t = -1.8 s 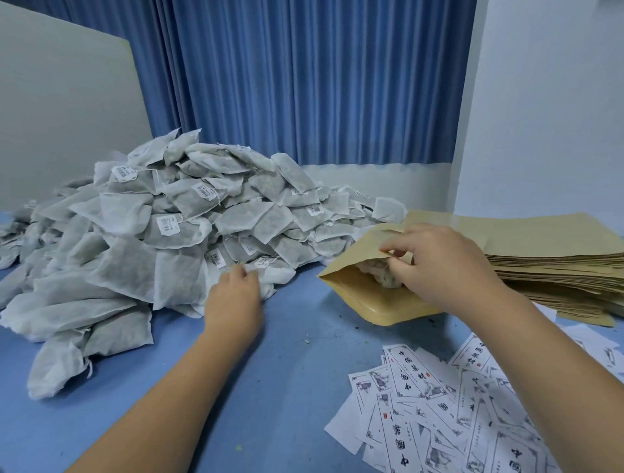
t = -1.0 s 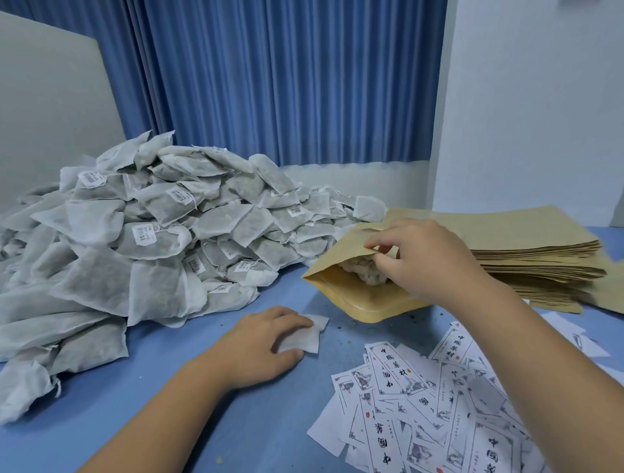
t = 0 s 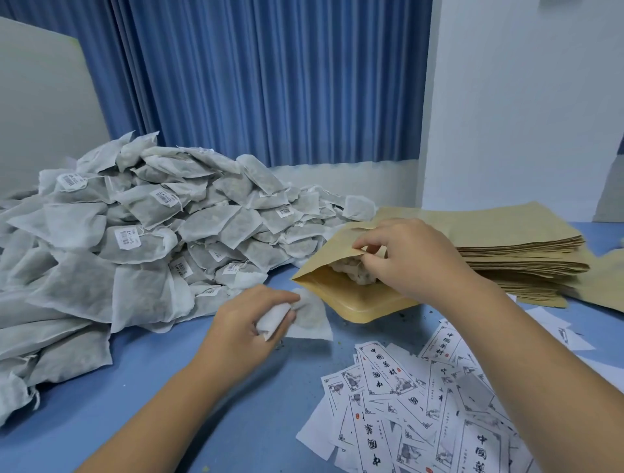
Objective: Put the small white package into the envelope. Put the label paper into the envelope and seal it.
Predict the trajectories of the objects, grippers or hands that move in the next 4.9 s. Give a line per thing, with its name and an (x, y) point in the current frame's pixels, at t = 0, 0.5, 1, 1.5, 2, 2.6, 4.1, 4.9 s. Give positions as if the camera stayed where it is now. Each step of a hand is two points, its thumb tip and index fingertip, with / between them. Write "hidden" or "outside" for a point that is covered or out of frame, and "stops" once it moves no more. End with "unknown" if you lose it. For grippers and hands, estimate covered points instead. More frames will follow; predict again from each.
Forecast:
kraft paper envelope: (355, 272) (352, 257) (356, 256) (347, 259) (356, 269) (356, 271) (360, 258) (364, 251)
small white sachet: (297, 317) (366, 301) (368, 292) (370, 283) (372, 273) (372, 273) hidden hidden
left hand: (294, 309)/(298, 299) (347, 292)/(364, 281) (391, 289)/(391, 299) (375, 267)/(374, 247) (372, 315)/(354, 337) (415, 376)/(365, 371) (404, 283)/(394, 308) (382, 270)/(385, 267)
right hand: (365, 253)/(350, 251) (368, 245)/(351, 242) (373, 240)/(356, 239) (372, 224)/(362, 232) (373, 235)/(355, 237) (375, 238)/(356, 235) (382, 232)/(367, 228) (380, 236)/(360, 230)

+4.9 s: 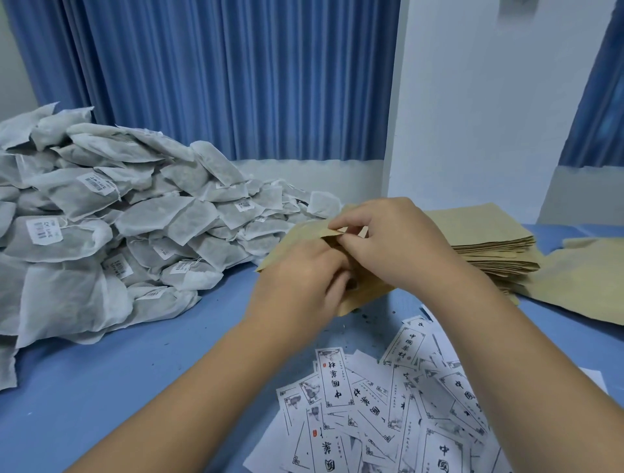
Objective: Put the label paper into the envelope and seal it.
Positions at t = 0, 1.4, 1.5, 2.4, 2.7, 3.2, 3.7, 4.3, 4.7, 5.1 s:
kraft paper envelope: (327, 249) (338, 264) (320, 283) (285, 366) (281, 367) (283, 356) (277, 361) (283, 362) (291, 357) (299, 353)
left hand: (344, 270)/(348, 267) (286, 272)/(296, 239) (266, 280)/(278, 245) (268, 455)/(299, 388) outside/(268, 420) (185, 425)/(186, 426) (170, 433)/(172, 432) (209, 442)/(209, 432) (256, 435)/(247, 430) (297, 442)/(295, 434)
right hand: (344, 233)/(323, 226) (350, 314)/(325, 304) (346, 335)/(327, 325) outside (342, 461)/(340, 449) (355, 428)/(351, 435) (401, 441)/(390, 444) (371, 431)/(367, 444) (354, 420)/(360, 435) (349, 425)/(358, 440)

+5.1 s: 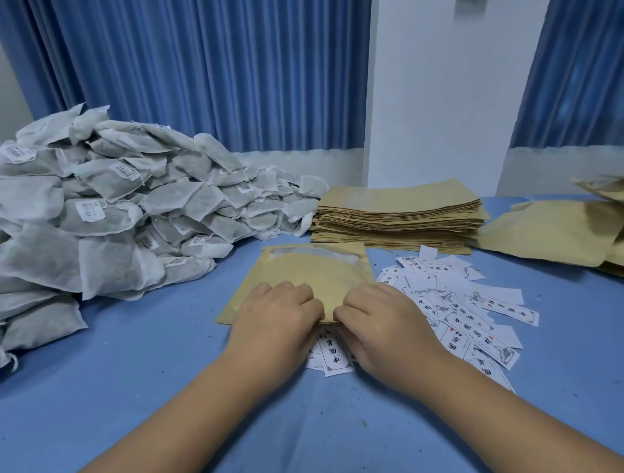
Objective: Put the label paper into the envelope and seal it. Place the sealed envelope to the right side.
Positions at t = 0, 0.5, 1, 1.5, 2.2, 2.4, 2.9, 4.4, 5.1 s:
kraft paper envelope: (307, 278) (307, 279) (317, 276) (308, 277) (482, 231) (605, 208) outside hidden hidden
kraft paper envelope: (398, 197) (398, 197) (398, 197) (398, 197) (398, 197) (398, 197) (398, 197) (398, 197) (371, 181)
left hand: (309, 339)/(309, 329) (316, 339)/(319, 330) (267, 321)/(269, 294) (262, 290)/(274, 287) (426, 231)/(437, 215) (531, 199)/(547, 188) outside (321, 252)/(330, 248) (334, 245)/(344, 236)
right hand: (344, 318)/(351, 326) (349, 329)/(351, 331) (358, 305)/(359, 300) (361, 314)/(337, 295) (586, 336)/(545, 283) outside outside (427, 228)/(432, 183) (442, 202)/(435, 207)

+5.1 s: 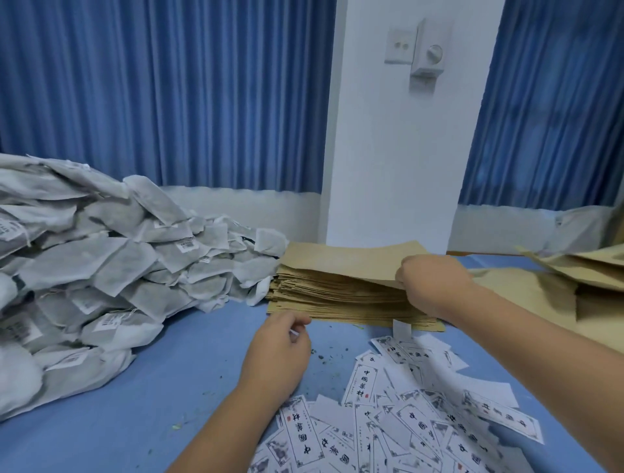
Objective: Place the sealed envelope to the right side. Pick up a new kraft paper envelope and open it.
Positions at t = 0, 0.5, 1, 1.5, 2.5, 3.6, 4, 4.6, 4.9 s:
kraft paper envelope: (353, 261) (331, 295) (320, 285) (344, 287) (343, 287) (331, 282) (327, 283) (331, 280) (325, 277)
left hand: (300, 330)/(313, 319) (351, 329)/(356, 330) (293, 311)/(301, 309) (310, 307)/(312, 302) (305, 311)/(303, 304) (321, 310)/(326, 304) (313, 313)/(322, 295) (305, 312)/(316, 302) (291, 318)/(303, 307)
right hand: (422, 280)/(417, 286) (296, 266)/(301, 277) (290, 317)/(300, 315) (319, 303)/(318, 307) (309, 311)/(312, 313) (316, 288)/(317, 297) (317, 289)/(318, 297) (297, 292)/(296, 296) (300, 303)/(296, 298)

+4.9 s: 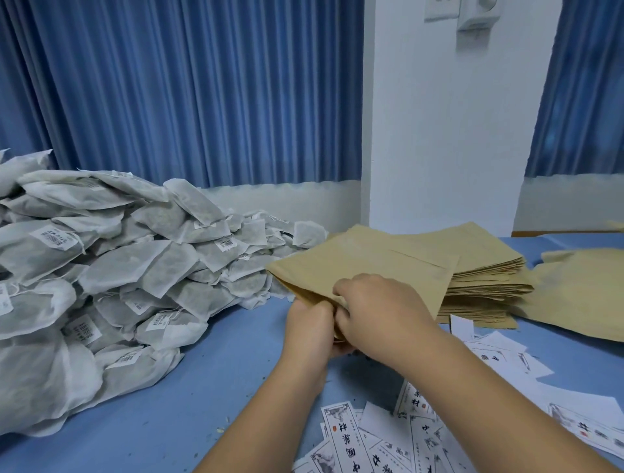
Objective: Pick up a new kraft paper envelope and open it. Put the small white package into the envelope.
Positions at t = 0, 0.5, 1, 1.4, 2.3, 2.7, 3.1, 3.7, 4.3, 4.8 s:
kraft paper envelope: (366, 273) (381, 280) (395, 291) (405, 290) (337, 265) (339, 268) (345, 260) (347, 270) (351, 273) (353, 277)
small white sachet with tag: hidden hidden hidden (93, 180) (102, 181) (122, 188) (148, 219) (266, 351) (253, 261) (286, 287)
left hand: (333, 316)/(344, 304) (339, 316)/(341, 302) (334, 314)/(332, 287) (287, 267)/(273, 248) (108, 220)/(132, 186) (109, 213)/(119, 190) (159, 203)/(143, 216) (242, 375)/(273, 344) (236, 290)/(254, 260) (254, 289)/(294, 266)
right hand: (340, 301)/(336, 295) (360, 285)/(364, 292) (379, 273)/(378, 283) (381, 271)/(369, 267) (308, 256)/(302, 266) (310, 253)/(299, 254) (319, 242)/(301, 245) (323, 250)/(300, 255) (322, 257)/(302, 271) (317, 263)/(307, 275)

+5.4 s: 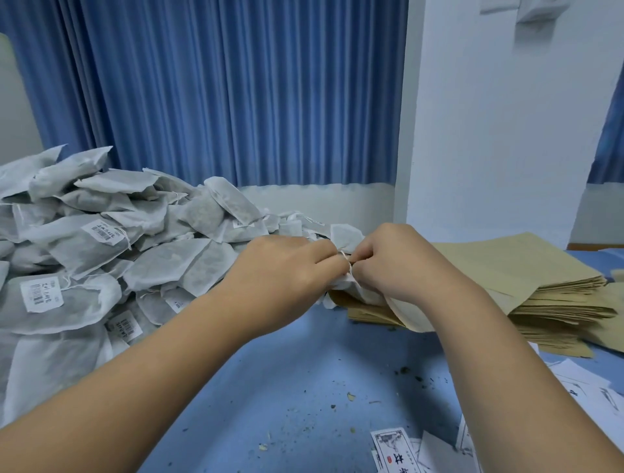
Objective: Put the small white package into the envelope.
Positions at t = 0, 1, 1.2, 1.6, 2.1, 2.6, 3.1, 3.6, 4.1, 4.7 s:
kraft paper envelope: (414, 288) (416, 288) (420, 286) (420, 285) (418, 282) (417, 286) (410, 286) (406, 280) (402, 273) (392, 276)
small white sachet with tag: (353, 283) hidden hidden (348, 284) (357, 282) (377, 297) (376, 291) (388, 292) (367, 279) (370, 278)
left hand: (314, 275)/(327, 272) (327, 295)/(339, 296) (328, 306)/(343, 292) (319, 290)/(319, 283) (342, 288)/(359, 275) (363, 303)/(375, 291) (335, 305)/(345, 301) (370, 293)/(367, 301) (384, 339)/(399, 299) (365, 317)/(381, 298)
right hand: (372, 274)/(372, 285) (369, 265)/(352, 274) (371, 263)/(355, 272) (376, 264)/(361, 275) (377, 261)/(362, 267) (373, 265)/(353, 270) (377, 261)/(359, 268) (379, 257)/(361, 264) (385, 245)/(364, 253) (373, 247)/(344, 249)

